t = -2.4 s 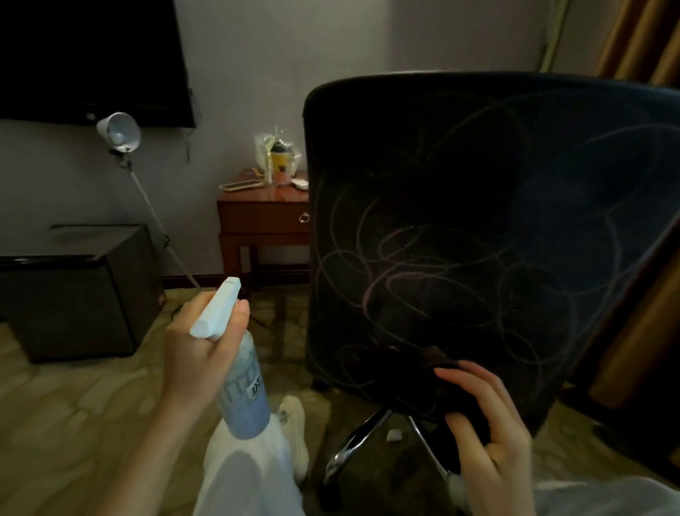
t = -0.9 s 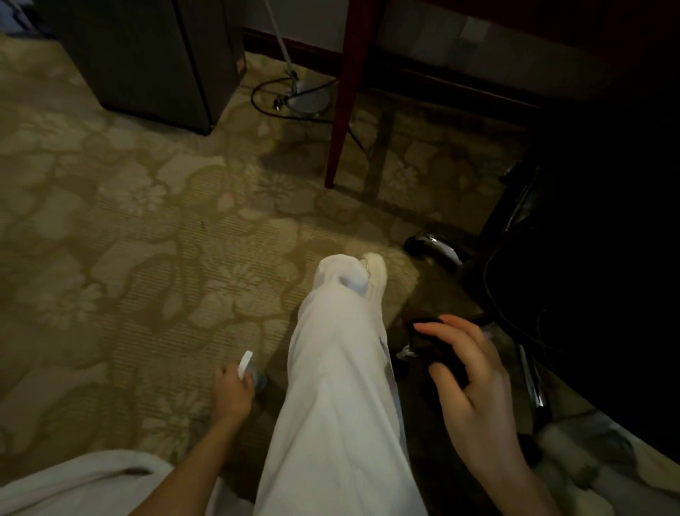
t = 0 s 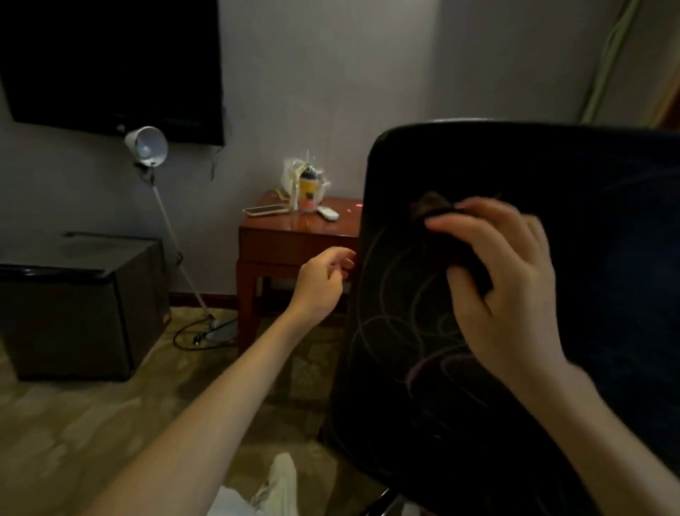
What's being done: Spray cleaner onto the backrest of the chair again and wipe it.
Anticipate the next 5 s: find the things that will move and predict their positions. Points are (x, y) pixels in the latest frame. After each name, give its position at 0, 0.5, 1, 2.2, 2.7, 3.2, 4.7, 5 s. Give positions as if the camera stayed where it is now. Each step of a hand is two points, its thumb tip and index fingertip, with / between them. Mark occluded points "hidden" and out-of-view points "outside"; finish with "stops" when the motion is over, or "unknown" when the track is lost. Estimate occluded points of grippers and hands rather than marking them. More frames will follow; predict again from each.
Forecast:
dark brown cloth: (446, 229) (433, 168) (505, 100) (388, 349) (456, 280) (442, 201) (636, 69) (669, 126)
black swivel office chair: (510, 325) (556, 332) (573, 335) (537, 309) (532, 303) (532, 308) outside outside
left hand: (337, 265)/(356, 252) (354, 266)/(375, 258) (369, 289)/(391, 277) (356, 308)/(383, 301) (357, 302)/(382, 292) (365, 310)/(392, 300) (512, 129)/(511, 118) (461, 135)/(483, 117)
right hand: (455, 256)/(436, 219) (417, 237)/(399, 193) (466, 151)/(448, 121) (378, 395)/(366, 375) (431, 313)/(419, 287) (423, 235)/(417, 201) (582, 112)/(594, 63) (650, 155)/(656, 107)

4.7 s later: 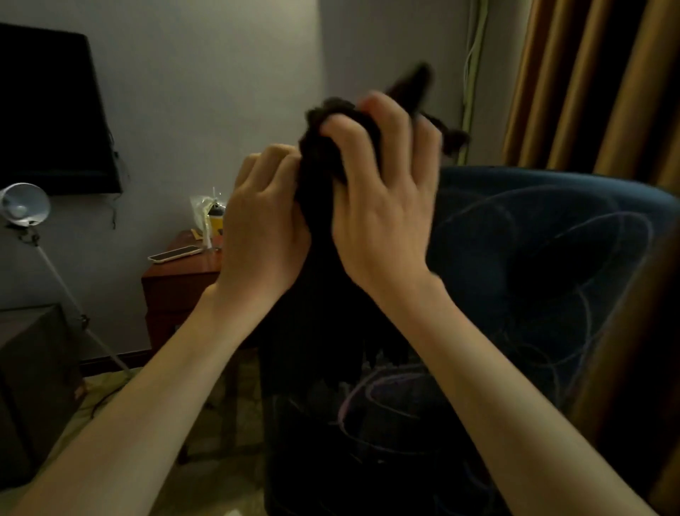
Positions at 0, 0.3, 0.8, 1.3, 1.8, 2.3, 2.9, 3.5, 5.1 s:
dark brown cloth: (367, 128) (425, 161) (464, 149) (389, 345) (417, 323) (426, 128) (641, 199) (503, 349) (578, 429)
black swivel office chair: (430, 351) (421, 347) (420, 349) (414, 326) (400, 329) (399, 338) (392, 341) (384, 335) (387, 333)
left hand: (300, 178)/(307, 166) (266, 185)/(291, 165) (300, 170)/(324, 148) (290, 171)/(315, 161) (267, 164)/(289, 163) (262, 167)/(281, 167) (265, 167)/(286, 163) (260, 168)/(278, 162) (248, 161)/(276, 160)
right hand: (341, 162)/(337, 124) (421, 184)/(412, 148) (448, 169)/(443, 135) (389, 376)/(365, 349) (421, 347)/(400, 312) (408, 160)/(402, 119) (645, 203)/(646, 168) (486, 368)/(467, 340) (579, 427)/(576, 392)

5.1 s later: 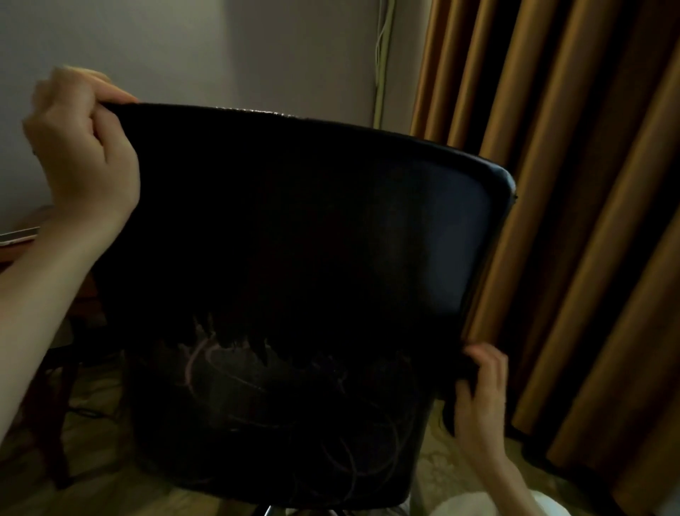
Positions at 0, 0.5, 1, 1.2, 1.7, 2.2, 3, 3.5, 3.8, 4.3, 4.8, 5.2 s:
dark brown cloth: (459, 378) (466, 355) (475, 328) (466, 234) (421, 390) (361, 391) (331, 394) (339, 262) (308, 424) (308, 286) (291, 312) (256, 405)
black swivel office chair: (287, 309) (292, 308) (296, 307) (293, 306) (296, 311) (297, 301) (294, 301) (292, 303) (293, 303) (299, 298) (308, 303) (314, 299)

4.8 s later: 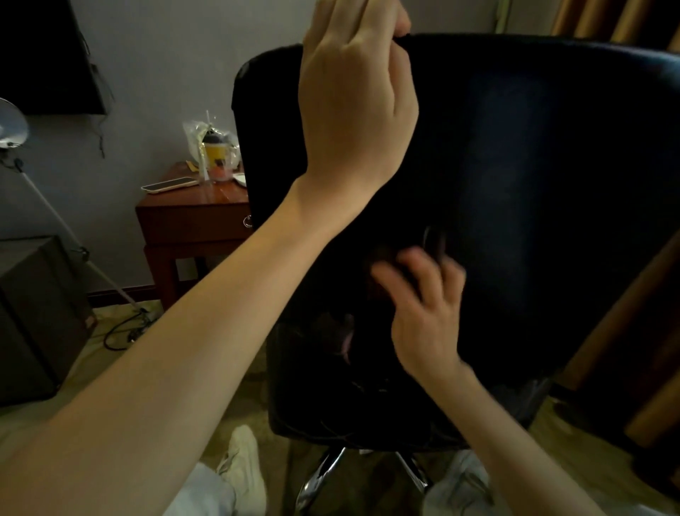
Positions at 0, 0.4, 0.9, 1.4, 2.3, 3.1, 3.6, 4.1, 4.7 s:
dark brown cloth: (409, 266) (356, 352) (394, 201) (330, 339) (296, 299) (258, 402) (378, 441) (397, 328) (348, 393)
black swivel office chair: (441, 255) (446, 253) (431, 246) (410, 242) (356, 275) (356, 275) (381, 294) (399, 288) (386, 286)
left hand: (373, 33)/(396, 40) (403, 44)/(422, 50) (286, 53)/(314, 41) (248, 173)/(276, 153) (228, 437)/(245, 422) (226, 435)/(235, 410) (262, 441)/(278, 411) (276, 440)/(288, 407) (268, 434)/(274, 396)
right hand: (407, 280)/(382, 260) (349, 386)/(324, 361) (384, 200)/(358, 182) (327, 364)/(304, 342) (294, 307)/(273, 295) (274, 441)/(248, 425) (410, 470)/(377, 462) (393, 339)/(376, 331) (350, 417)/(328, 399)

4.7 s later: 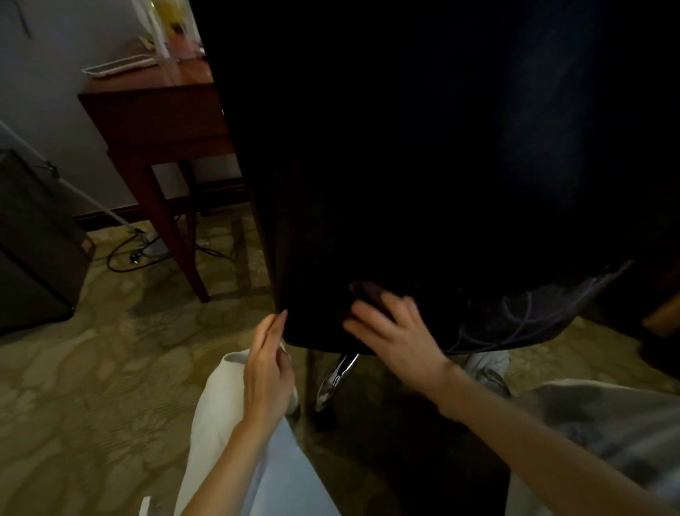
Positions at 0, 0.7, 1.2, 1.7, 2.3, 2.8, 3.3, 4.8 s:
dark brown cloth: (369, 303) (382, 323) (398, 326) (356, 324) (497, 333) (434, 347) (595, 229) (531, 370)
black swivel office chair: (436, 149) (424, 149) (427, 150) (421, 153) (432, 140) (429, 136) (424, 139) (418, 135)
left hand: (280, 349)/(282, 311) (282, 334)/(269, 294) (315, 331)/(311, 288) (316, 324)/(305, 282) (319, 323)/(305, 282) (316, 321)/(302, 279) (337, 325)/(330, 287) (321, 318)/(316, 283)
right hand: (372, 328)/(345, 312) (395, 354)/(366, 336) (413, 354)/(388, 338) (373, 360)/(345, 343) (502, 368)/(473, 350) (457, 381)/(426, 356) (594, 241)/(569, 218) (517, 390)/(505, 371)

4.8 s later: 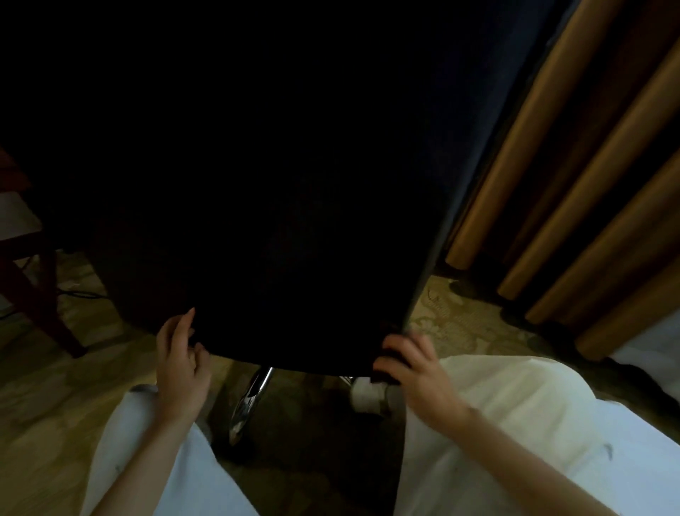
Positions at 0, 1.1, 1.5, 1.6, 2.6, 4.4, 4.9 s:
dark brown cloth: (393, 351) (353, 347) (207, 399) (187, 394) (193, 397) (482, 200) (398, 294)
black swivel office chair: (271, 154) (295, 168) (297, 176) (302, 171) (304, 129) (287, 136) (327, 129)
left hand: (202, 346)/(191, 310) (149, 370)/(141, 334) (154, 383)/(159, 342) (142, 389)/(156, 345) (84, 432)/(97, 395) outside outside
right hand: (386, 371)/(373, 357) (356, 347)/(373, 328) (212, 401)/(226, 367) (194, 394)/(200, 360) (194, 432)/(168, 409) (485, 205)/(503, 168) (404, 300)/(405, 270)

